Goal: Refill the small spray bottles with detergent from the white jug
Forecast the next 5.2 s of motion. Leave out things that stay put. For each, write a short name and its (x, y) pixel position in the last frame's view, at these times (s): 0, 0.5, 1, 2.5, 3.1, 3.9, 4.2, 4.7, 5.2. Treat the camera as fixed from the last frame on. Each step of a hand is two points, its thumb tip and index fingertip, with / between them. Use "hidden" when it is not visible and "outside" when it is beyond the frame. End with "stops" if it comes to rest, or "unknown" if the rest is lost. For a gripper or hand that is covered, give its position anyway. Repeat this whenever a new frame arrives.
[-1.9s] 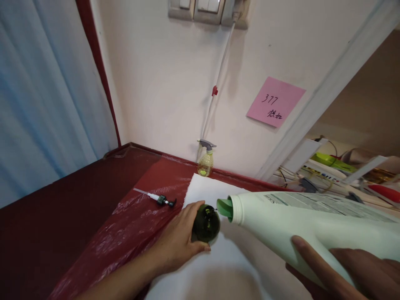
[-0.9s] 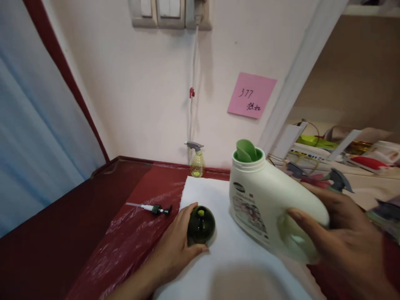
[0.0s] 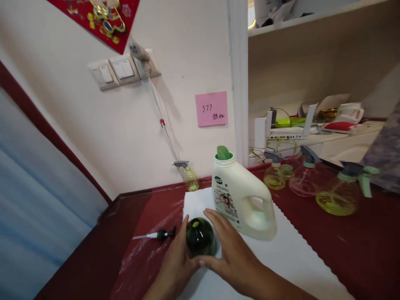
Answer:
black pump head with tube: (162, 235) (162, 235) (131, 203) (189, 215) (193, 214) (191, 218) stops
left hand: (205, 254)/(187, 217) (157, 238)/(165, 224) (139, 207)/(137, 198) (198, 225)/(193, 217) (201, 220)/(192, 215) (198, 222)/(195, 217) (195, 224)/(190, 212) (193, 223)/(191, 217) (195, 224)/(193, 218)
right hand: (208, 253)/(206, 214) (201, 259)/(199, 218) stops

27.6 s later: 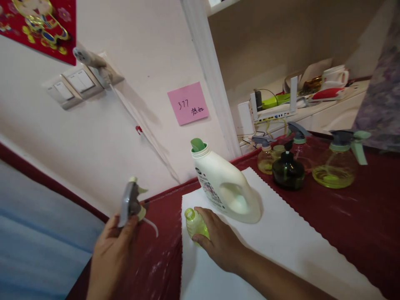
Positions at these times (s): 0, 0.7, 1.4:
grey trigger spray head with tube: (132, 203) (176, 199) (183, 201)
left hand: (137, 211)/(136, 204) (181, 205)/(180, 201) (189, 210)/(185, 204)

